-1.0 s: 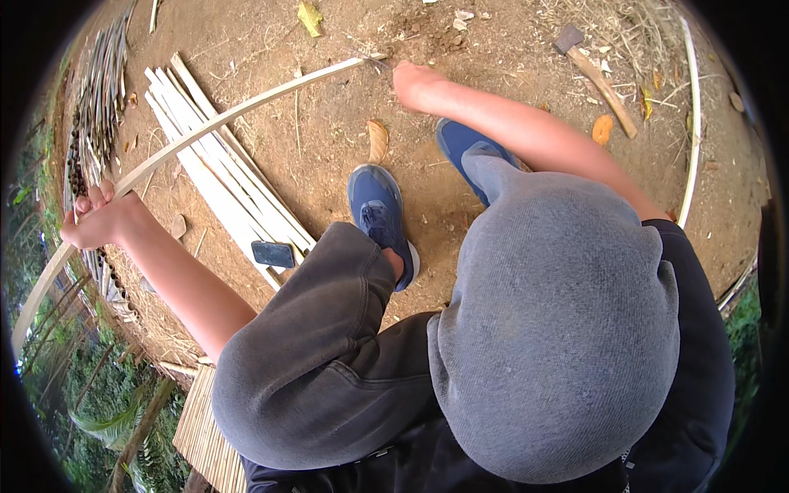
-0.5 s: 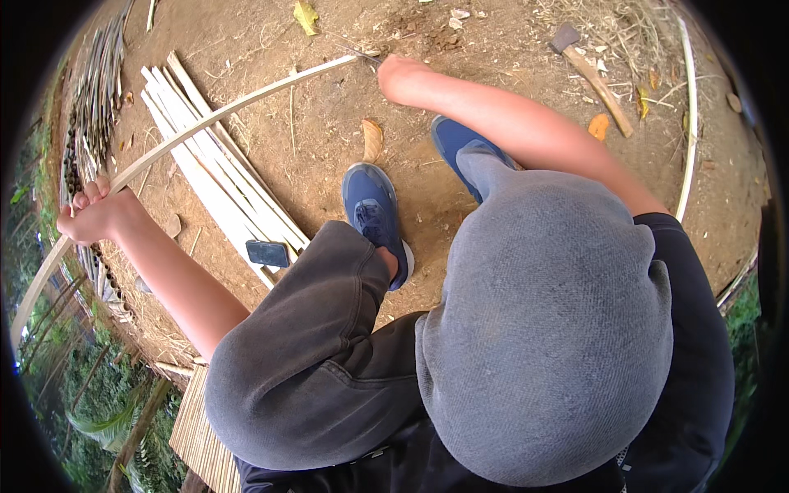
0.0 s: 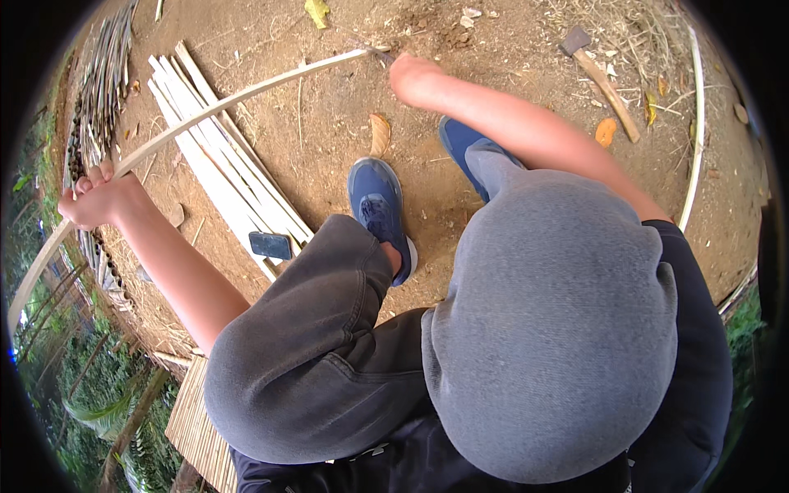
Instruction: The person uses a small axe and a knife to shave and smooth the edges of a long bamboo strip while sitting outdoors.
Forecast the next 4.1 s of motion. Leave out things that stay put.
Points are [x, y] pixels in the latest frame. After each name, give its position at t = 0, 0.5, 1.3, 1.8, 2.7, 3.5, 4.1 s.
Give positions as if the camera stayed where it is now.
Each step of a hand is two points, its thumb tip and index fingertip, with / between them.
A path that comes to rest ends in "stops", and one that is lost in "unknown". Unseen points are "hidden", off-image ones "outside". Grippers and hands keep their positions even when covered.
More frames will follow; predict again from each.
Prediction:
long bamboo strip: [185, 124] [183, 121] [185, 121] [188, 121] [179, 142] [199, 139] [202, 139]
knife with yellow handle: [383, 57] [388, 52] [381, 55] [391, 54] [466, 22] [418, 69] [410, 65]
left hand: [72, 190]/[79, 193] [74, 182]/[79, 190] [71, 180]/[81, 189] [70, 183]/[83, 196] [63, 202]/[78, 205] [83, 259]/[93, 219] [86, 201]/[79, 226]
right hand: [406, 80]/[407, 76] [412, 78]/[412, 72] [409, 71]/[409, 69] [413, 76]/[413, 73] [471, 46]/[481, 61] [432, 88]/[444, 88] [430, 84]/[439, 83]

